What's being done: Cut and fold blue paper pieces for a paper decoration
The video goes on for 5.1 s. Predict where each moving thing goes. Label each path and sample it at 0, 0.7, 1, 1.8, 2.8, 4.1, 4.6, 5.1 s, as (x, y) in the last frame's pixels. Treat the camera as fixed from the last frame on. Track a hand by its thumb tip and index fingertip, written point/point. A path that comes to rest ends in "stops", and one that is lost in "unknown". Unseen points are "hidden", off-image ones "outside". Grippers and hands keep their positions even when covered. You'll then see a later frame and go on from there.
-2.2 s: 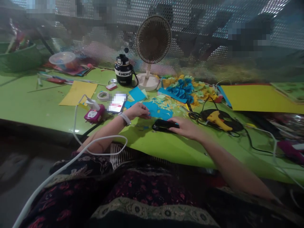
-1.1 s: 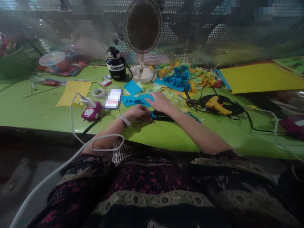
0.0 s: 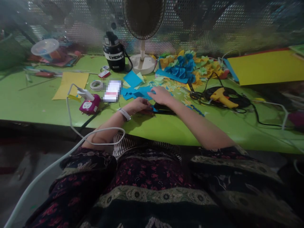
black stapler: (163, 109) (163, 110) (163, 109) (164, 110) (163, 110) (160, 110) (162, 109) (170, 107)
left hand: (153, 109)/(150, 107) (154, 110)/(150, 107) (154, 110)/(150, 107) (154, 110)/(150, 107) (153, 110)/(150, 106) (171, 96)/(169, 102) (166, 96)/(171, 93) (152, 105)/(155, 105)

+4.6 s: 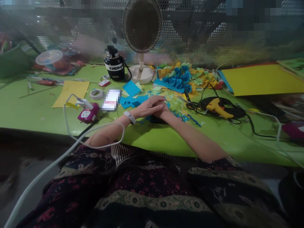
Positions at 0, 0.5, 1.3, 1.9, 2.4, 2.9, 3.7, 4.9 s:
black stapler: (159, 119) (166, 118) (165, 102) (164, 90) (169, 90) stops
folded blue paper flower piece: hidden (150, 116) (145, 103) (147, 103) (154, 106) (155, 106) (155, 109) (153, 109)
left hand: (163, 107)/(167, 103) (150, 115)/(152, 114) (148, 102)/(146, 99) (149, 102)/(148, 99) (151, 106)/(151, 104) (151, 107)/(152, 104) (154, 110)/(154, 105) (155, 114)/(154, 106)
right hand: (143, 108)/(143, 104) (154, 108)/(152, 107) unknown

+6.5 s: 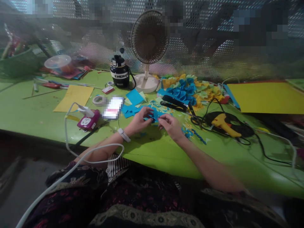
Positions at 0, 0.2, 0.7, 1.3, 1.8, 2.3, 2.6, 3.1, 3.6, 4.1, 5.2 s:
left hand: (153, 121)/(153, 112) (154, 122)/(155, 113) (153, 117)/(154, 114) (153, 117)/(154, 113) (153, 117)/(154, 113) (153, 117)/(154, 114) (153, 117)/(154, 114) (155, 119)/(156, 114) (155, 118)/(157, 117) (155, 119)/(156, 117) (153, 115)/(153, 114)
right hand: (156, 120)/(158, 121) (158, 118)/(161, 119) (159, 117)/(162, 116) (160, 118)/(163, 114) (159, 116)/(161, 117) (159, 116)/(161, 117) (159, 117)/(161, 118) (160, 119)/(159, 117) (161, 118)/(157, 114) (160, 119)/(155, 117) (160, 116)/(157, 108)

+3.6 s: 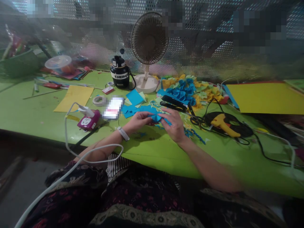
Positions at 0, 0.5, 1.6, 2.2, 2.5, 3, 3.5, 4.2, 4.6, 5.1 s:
left hand: (155, 118)/(157, 117) (155, 119)/(156, 117) (153, 115)/(153, 114) (153, 116)/(155, 110) (153, 119)/(156, 115) (151, 112)/(154, 105) (151, 111)/(153, 109) (151, 117)/(155, 113) (152, 115)/(154, 111) (150, 117)/(155, 113)
right hand: (161, 118)/(157, 115) (160, 119)/(155, 117) (160, 117)/(157, 108) (160, 115)/(160, 113) (157, 117)/(160, 117) (162, 115)/(163, 115) (161, 116)/(163, 116) (161, 115)/(163, 115) (165, 114)/(164, 113) (161, 119)/(159, 114)

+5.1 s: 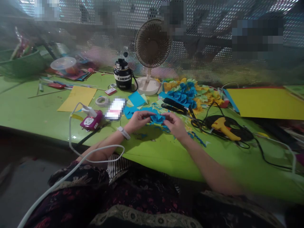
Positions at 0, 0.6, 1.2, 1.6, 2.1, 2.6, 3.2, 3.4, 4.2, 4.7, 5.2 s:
left hand: (152, 119)/(156, 115) (150, 121)/(157, 118) (152, 121)/(156, 119) (153, 123)/(156, 119) (153, 130)/(159, 117) (160, 139)/(164, 119) (154, 121)/(156, 112) (154, 121)/(157, 115) stops
right hand: (162, 120)/(160, 115) (163, 121)/(156, 118) (161, 123)/(157, 121) (159, 123)/(157, 123) (159, 125)/(157, 125) (145, 136)/(153, 113) (160, 123)/(161, 108) (161, 122)/(161, 108) (160, 122)/(160, 118) stops

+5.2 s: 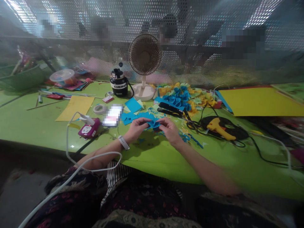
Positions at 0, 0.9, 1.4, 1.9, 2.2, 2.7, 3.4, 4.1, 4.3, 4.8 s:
flat blue paper piece: hidden hidden hidden hidden hidden (146, 119) (146, 119) (153, 128) (152, 131) (151, 132)
left hand: (151, 124)/(152, 121) (151, 123)/(146, 126) (150, 123)/(148, 122) (149, 124)/(152, 122) (148, 118)/(147, 114) (137, 109)/(136, 104) (135, 117)/(134, 118) (148, 124)/(151, 124) (149, 125)/(153, 126) (151, 117)/(151, 129)
right hand: (157, 125)/(157, 122) (155, 124)/(157, 127) (156, 123)/(157, 124) (156, 124)/(156, 125) (159, 120)/(160, 122) (169, 116)/(168, 118) (165, 121)/(165, 122) (159, 116)/(159, 121) (159, 116)/(160, 124) (157, 125)/(153, 124)

